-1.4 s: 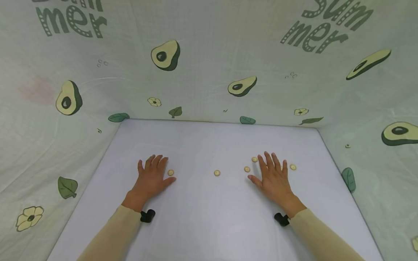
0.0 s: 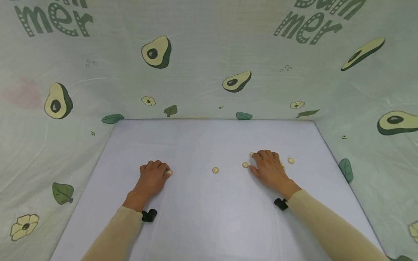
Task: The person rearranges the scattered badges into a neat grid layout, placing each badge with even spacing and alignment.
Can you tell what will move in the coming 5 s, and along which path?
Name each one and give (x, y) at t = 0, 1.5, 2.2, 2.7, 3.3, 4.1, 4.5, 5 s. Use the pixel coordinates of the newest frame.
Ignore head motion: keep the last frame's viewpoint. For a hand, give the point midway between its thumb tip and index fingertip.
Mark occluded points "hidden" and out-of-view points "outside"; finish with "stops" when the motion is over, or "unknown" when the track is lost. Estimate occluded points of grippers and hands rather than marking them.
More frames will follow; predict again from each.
small round cream badge: (245, 165) (244, 166) (243, 161) (245, 147) (236, 139) stops
right hand: (254, 163) (247, 168) (248, 160) (248, 147) (241, 140) (242, 139) (245, 138) (255, 148)

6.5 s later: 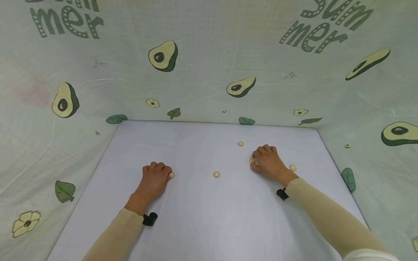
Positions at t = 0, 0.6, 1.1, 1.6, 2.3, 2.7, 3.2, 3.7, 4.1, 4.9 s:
small round cream badge: (251, 160) (251, 161) (250, 161) (243, 155) stops
right hand: (256, 161) (255, 163) (253, 162) (246, 156) (245, 156) (244, 156) (244, 156) (256, 154) (271, 161) (269, 169)

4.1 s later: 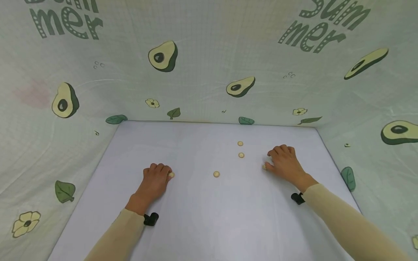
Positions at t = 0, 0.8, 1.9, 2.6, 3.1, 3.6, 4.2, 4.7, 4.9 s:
small round cream badge with dark mark: (264, 167) (264, 167) (263, 166) (251, 165) (245, 168) stops
right hand: (271, 160) (269, 169) (267, 168) (255, 166) (249, 169) (247, 170) (246, 169) (246, 168) (253, 164)

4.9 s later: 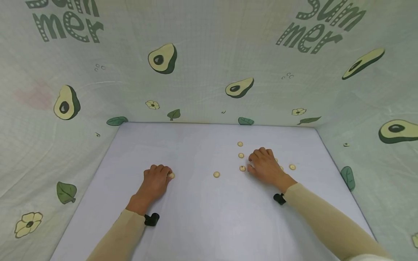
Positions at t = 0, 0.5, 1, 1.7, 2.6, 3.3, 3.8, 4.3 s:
small round cream badge with dark mark: (283, 174) (283, 174) (283, 174) (281, 176) (279, 176) (266, 165) (253, 155) (240, 143)
right hand: (252, 164) (280, 161) (290, 173) (286, 178) (285, 177) (270, 165) (257, 155) (244, 146)

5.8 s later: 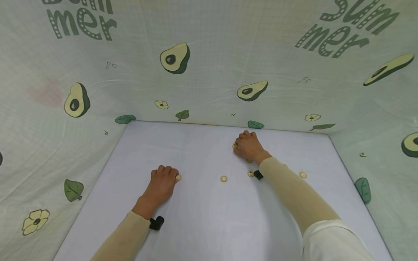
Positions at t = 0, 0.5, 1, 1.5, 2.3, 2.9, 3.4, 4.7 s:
small round cream badge: (223, 178) (223, 178) (223, 178) (224, 179) (225, 178) (225, 177) (224, 177) (239, 158)
right hand: (238, 147) (238, 148) (231, 165) (225, 182) (226, 180) (227, 179) (227, 180) (242, 159)

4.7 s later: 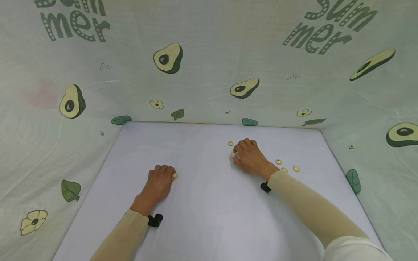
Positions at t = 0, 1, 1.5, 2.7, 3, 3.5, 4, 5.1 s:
small round cream badge with dark mark: (278, 162) (278, 162) (278, 162) (278, 162) (278, 162) (279, 161) (277, 161) (253, 164)
right hand: (237, 155) (232, 155) (233, 155) (273, 150) (284, 154) (285, 162) (281, 163) (257, 166)

